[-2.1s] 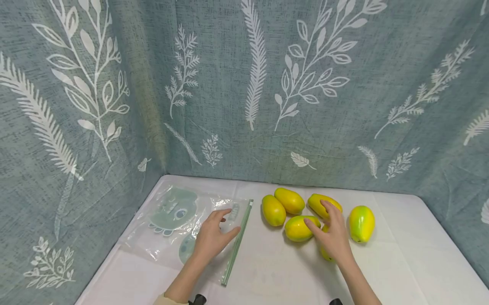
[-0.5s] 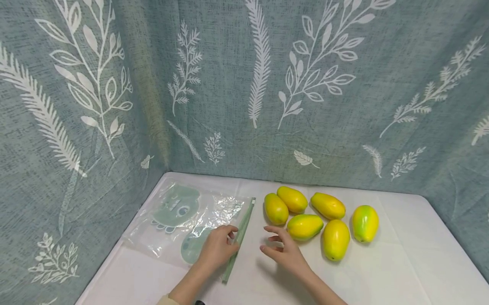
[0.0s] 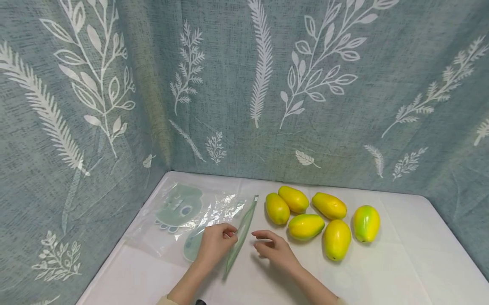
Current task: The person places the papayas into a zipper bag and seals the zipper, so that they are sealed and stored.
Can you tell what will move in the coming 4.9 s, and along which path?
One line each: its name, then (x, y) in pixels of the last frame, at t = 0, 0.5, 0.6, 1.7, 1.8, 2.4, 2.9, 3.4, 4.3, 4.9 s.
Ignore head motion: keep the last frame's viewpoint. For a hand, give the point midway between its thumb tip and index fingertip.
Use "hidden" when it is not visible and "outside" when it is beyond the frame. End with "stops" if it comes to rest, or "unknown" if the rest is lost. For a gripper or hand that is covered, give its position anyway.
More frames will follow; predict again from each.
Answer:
left hand: (226, 232) (228, 229) (228, 228) (214, 210) (217, 212) (221, 214) stops
right hand: (244, 234) (238, 229) (237, 229) (244, 234) (245, 232) (276, 223) (311, 224) (326, 232) (333, 237) (334, 235)

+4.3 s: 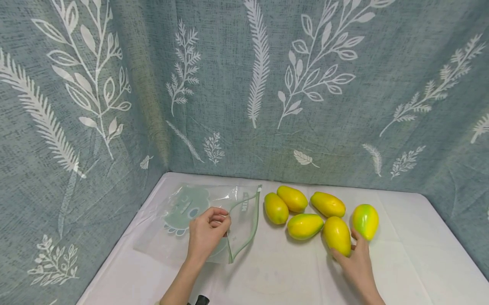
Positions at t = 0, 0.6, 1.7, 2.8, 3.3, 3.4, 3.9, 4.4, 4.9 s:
yellow papaya: (337, 236) (340, 234) (330, 222) (270, 218) (258, 216) (255, 215) (243, 220) (238, 221) (226, 222)
left hand: (220, 215) (221, 215) (220, 216) (220, 215) (220, 215) (221, 214) (219, 211) (217, 206) (213, 202)
right hand: (331, 236) (332, 235) (324, 222) (265, 218) (254, 213) (253, 213) (244, 211) (258, 213) (292, 216)

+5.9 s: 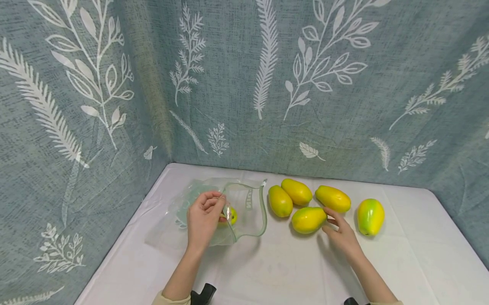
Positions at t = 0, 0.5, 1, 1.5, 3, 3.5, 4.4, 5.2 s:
yellow papaya: (227, 216) (227, 216) (226, 217) (226, 217) (226, 217) (225, 217) (223, 217) (213, 218)
yellow papaya with green streak: (309, 219) (309, 220) (307, 220) (306, 219) (302, 214) (290, 210) (265, 208) (229, 212)
yellow papaya: (280, 201) (280, 201) (280, 201) (274, 202) (247, 196) stops
right hand: (312, 215) (313, 220) (306, 216) (306, 220) (304, 215) (295, 212) (270, 208) (260, 206)

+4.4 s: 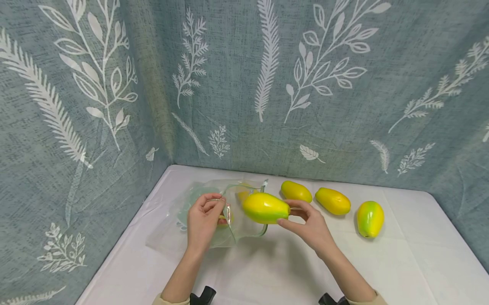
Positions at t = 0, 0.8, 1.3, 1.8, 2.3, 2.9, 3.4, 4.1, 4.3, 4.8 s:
yellow papaya: (224, 218) (215, 219) (209, 219) (206, 219) (204, 219) (205, 219) (206, 220) stops
yellow papaya with green streak: (266, 208) (231, 213) (226, 209) (223, 209) (221, 210) (222, 211) stops
yellow papaya: (247, 195) (247, 195) (247, 195) (247, 195) (247, 195) (247, 195) (248, 197) (255, 198) (262, 198) (278, 203)
left hand: (216, 197) (211, 191) (201, 188) (196, 187) (195, 189) (195, 189) (197, 190) (198, 191) (200, 191) (202, 191)
right hand: (271, 209) (261, 207) (264, 209) (263, 207) (256, 201) (247, 198) (245, 198) (250, 199) (257, 200) (274, 205)

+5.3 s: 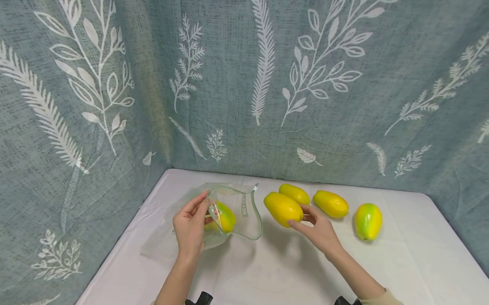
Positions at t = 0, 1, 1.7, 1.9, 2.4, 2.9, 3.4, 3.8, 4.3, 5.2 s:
yellow papaya: (208, 224) (208, 223) hidden hidden hidden hidden hidden hidden hidden (190, 204)
yellow papaya: (283, 209) (254, 210) (205, 229) (202, 229) (203, 232) (202, 233) (201, 234) (200, 235) (199, 236) (195, 235)
left hand: (200, 194) (201, 192) (195, 186) (193, 185) (198, 189) (200, 191) (200, 192) stops
right hand: (281, 211) (258, 208) (273, 211) (287, 212) (308, 212) (306, 209) (297, 202) (292, 199) (289, 198) (287, 203)

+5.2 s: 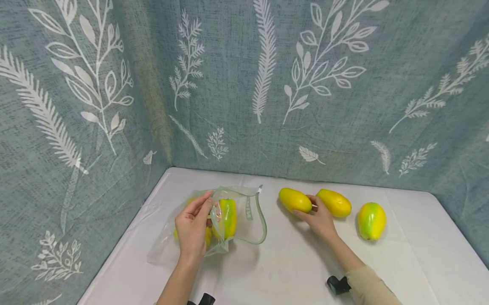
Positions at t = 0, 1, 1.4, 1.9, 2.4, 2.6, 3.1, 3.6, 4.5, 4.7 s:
yellow papaya: (295, 201) (293, 208) (283, 212) (241, 212) (241, 225) (240, 224) (241, 224) (241, 226) stops
right hand: (289, 202) (289, 209) (279, 210) (249, 208) (261, 210) (279, 211) (308, 212) (324, 206) stops

